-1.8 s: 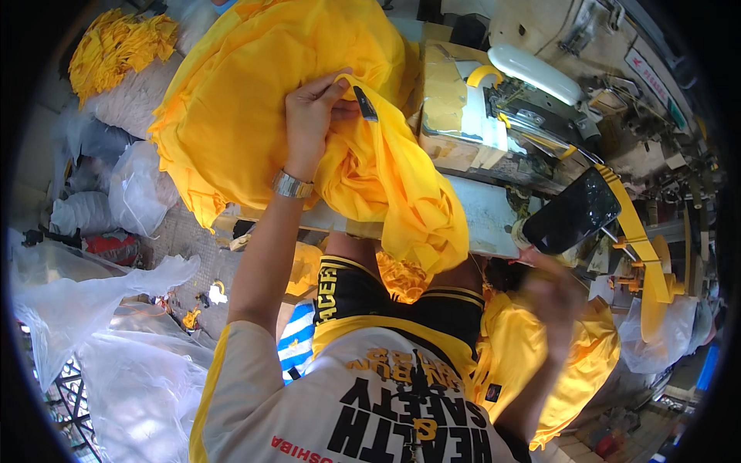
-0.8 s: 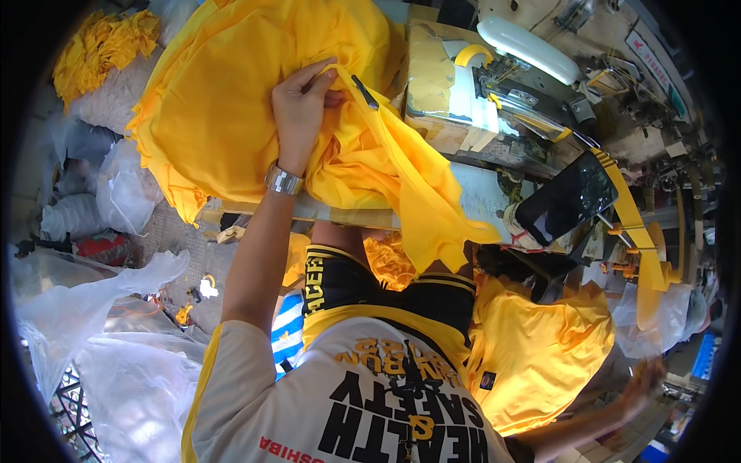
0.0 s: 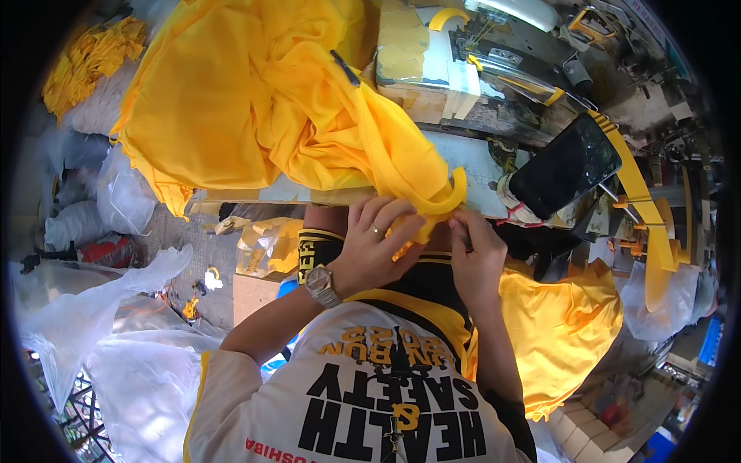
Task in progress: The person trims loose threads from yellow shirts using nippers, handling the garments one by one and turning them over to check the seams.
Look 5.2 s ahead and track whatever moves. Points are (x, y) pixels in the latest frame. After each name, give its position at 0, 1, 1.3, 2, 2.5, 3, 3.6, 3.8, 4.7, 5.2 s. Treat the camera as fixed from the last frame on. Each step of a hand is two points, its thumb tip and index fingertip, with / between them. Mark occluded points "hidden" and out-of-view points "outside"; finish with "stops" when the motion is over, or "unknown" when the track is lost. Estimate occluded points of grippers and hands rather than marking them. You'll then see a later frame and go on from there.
yellow Dickies shirt: (359, 139) (392, 152) (379, 140) (364, 160) (320, 177) (345, 165) (327, 151) (323, 187) (352, 164) (334, 148)
thread nippers: hidden hidden hidden hidden (405, 210) (400, 199) (395, 186) (393, 181) hidden hidden
left hand: (399, 227)/(410, 216) (381, 240)/(388, 224) (446, 246)/(444, 205) (323, 200)/(323, 185) (224, 196)/(230, 189) (302, 109)/(297, 103) (272, 64)/(280, 30) (346, 112)/(361, 97) (363, 105)/(361, 73) (269, 77)/(275, 58)
right hand: (455, 228)/(458, 218) (539, 254)/(537, 255) (490, 284)/(491, 279) (509, 242)/(509, 230) (402, 230)/(406, 201) (404, 196)/(406, 194) (436, 214)/(448, 195) (400, 189)/(407, 180) (434, 235)/(439, 226) (446, 244)/(451, 237)

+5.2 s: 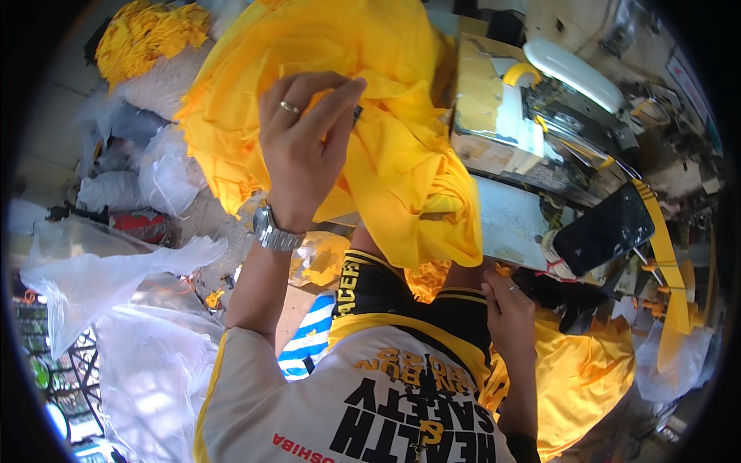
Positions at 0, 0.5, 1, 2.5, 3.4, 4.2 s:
yellow Dickies shirt: (405, 185) (389, 182) (399, 200) (431, 239) (435, 246) (401, 218)
thread nippers: hidden (492, 235) (365, 177) (524, 194) (530, 209) hidden
left hand: (351, 104)/(360, 87) (333, 52)/(337, 28) (400, 250)/(400, 244) (472, 173)/(461, 156) (470, 172)/(485, 155) (441, 135)/(446, 120)
right hand: (487, 286)/(492, 281) (473, 229)/(483, 213) (378, 168)/(358, 165) (488, 175)/(479, 182) (496, 194)/(491, 192) (465, 266)/(470, 255)

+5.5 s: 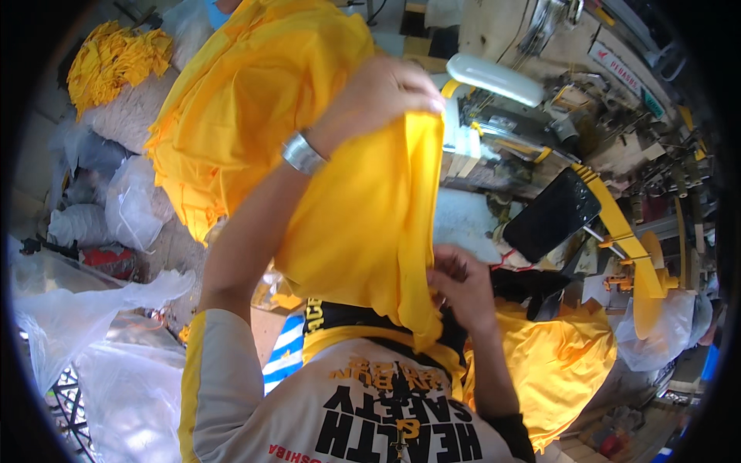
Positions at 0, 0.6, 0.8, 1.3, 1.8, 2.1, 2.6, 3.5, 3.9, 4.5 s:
yellow Dickies shirt: (365, 226) (422, 245) (431, 236) (424, 202) (403, 181) (409, 189) (417, 126) (397, 184) (413, 197) (407, 177)
thread nippers: hidden (477, 294) (477, 283) (475, 256) (472, 225) (478, 215) (488, 196) (484, 198) (479, 224) (480, 215)
left hand: (427, 101)/(431, 98) (436, 177)/(463, 143) (441, 158)/(469, 129) (439, 120)/(451, 101) (401, 75)/(397, 66) (338, 224)/(315, 183) (451, 179)/(468, 157) (456, 156)/(467, 140) (447, 154)/(462, 142) (417, 113)/(413, 103)
right hand: (424, 270)/(425, 266) (453, 287)/(446, 288) (475, 281)/(465, 278) (469, 272)/(466, 270) (449, 225)/(444, 215) (453, 201)/(449, 185) (460, 185)/(450, 168) (458, 187)/(454, 197) (447, 216)/(448, 222) (447, 204)/(453, 213)

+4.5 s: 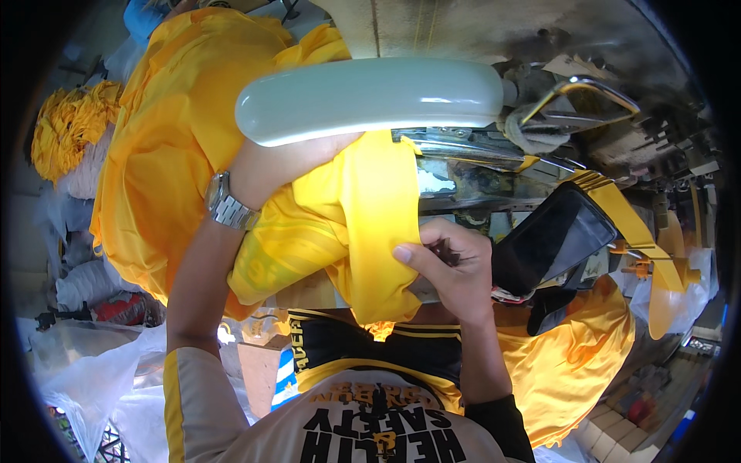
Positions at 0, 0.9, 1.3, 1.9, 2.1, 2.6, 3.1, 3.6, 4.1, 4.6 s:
yellow Dickies shirt: (342, 220) (330, 211) (339, 281) (344, 269) (351, 275) (356, 258) (347, 248) (321, 211) (296, 233) (278, 256)
thread nippers: (445, 252) (442, 226) (447, 230) (449, 225) (442, 247) (447, 243) (436, 247) (449, 233) (462, 204) (435, 362)
left hand: (344, 124)/(337, 110) (329, 346)/(336, 318) (380, 167)/(366, 136) (365, 174)/(395, 165) (373, 184)/(405, 171) (352, 175)/(385, 159) (350, 147)/(378, 127) (237, 177)/(233, 160) (247, 204)/(251, 194) (305, 297)/(255, 201)
right hand: (397, 247)/(408, 254) (402, 215)/(400, 220) (409, 218)/(409, 216) (401, 216)/(417, 176) (397, 233)/(402, 233) (400, 232)/(404, 233) (401, 236)/(403, 244) (410, 222)/(410, 233) (423, 197)/(427, 207) (324, 368)/(345, 353)

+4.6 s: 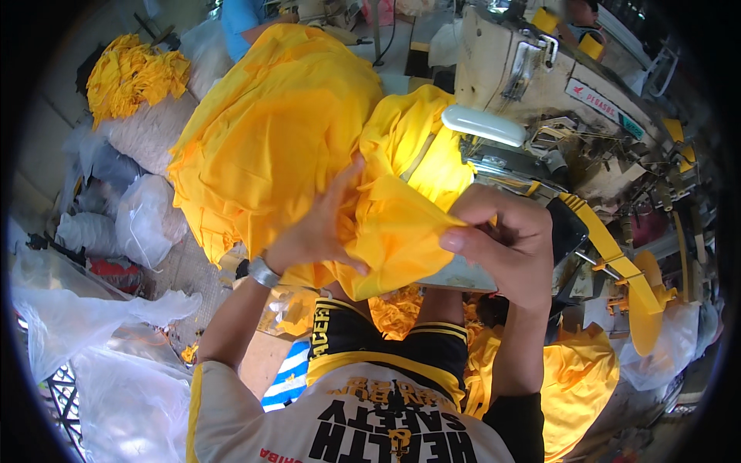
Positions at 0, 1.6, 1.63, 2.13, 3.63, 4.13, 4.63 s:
yellow Dickies shirt: (394, 203) (408, 207) (408, 207) (408, 191) (409, 188) (413, 176) (408, 177)
thread nippers: (500, 231) (483, 265) (483, 265) (485, 248) (483, 231) (478, 233) (489, 235)
left hand: (371, 261)/(365, 177) (347, 224)/(360, 175) (348, 221)/(361, 175) (355, 176)/(362, 130) (375, 227)/(388, 205) (397, 236)/(413, 223) (431, 237)/(427, 225)
right hand: (438, 244)/(450, 237) (455, 252)/(453, 258) (455, 253)/(453, 257) (455, 239)/(454, 242) (459, 212)/(458, 212) (454, 224)/(460, 225) (467, 230)/(472, 233)

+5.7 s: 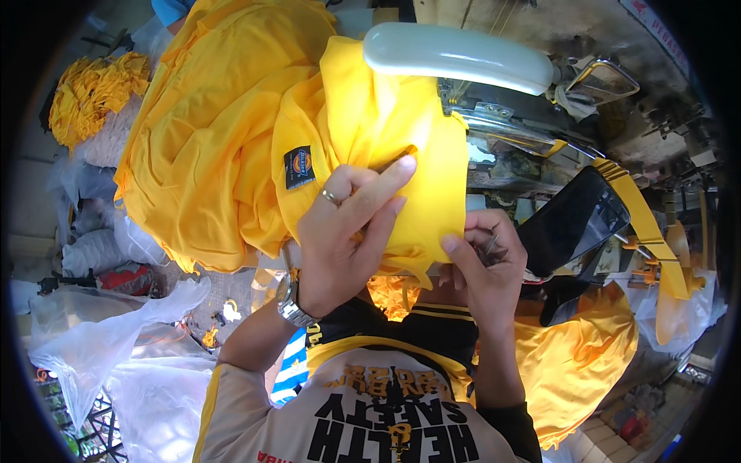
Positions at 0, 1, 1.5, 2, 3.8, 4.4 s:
yellow Dickies shirt: (376, 145) (326, 134) (358, 145) (297, 245) (278, 313) (252, 198)
thread nippers: (491, 249) (464, 210) (461, 249) hidden hidden (483, 308)
left hand: (395, 203)/(410, 164) (412, 132)/(438, 117) (391, 133)/(394, 93) (421, 254)/(423, 231) (134, 332)/(128, 325) (318, 92)/(344, 87)
right hand: (447, 235)/(459, 222) (439, 187)/(448, 145) (445, 264)/(463, 230) (421, 125)/(440, 121) (608, 255)/(637, 208) (460, 310)/(466, 285)

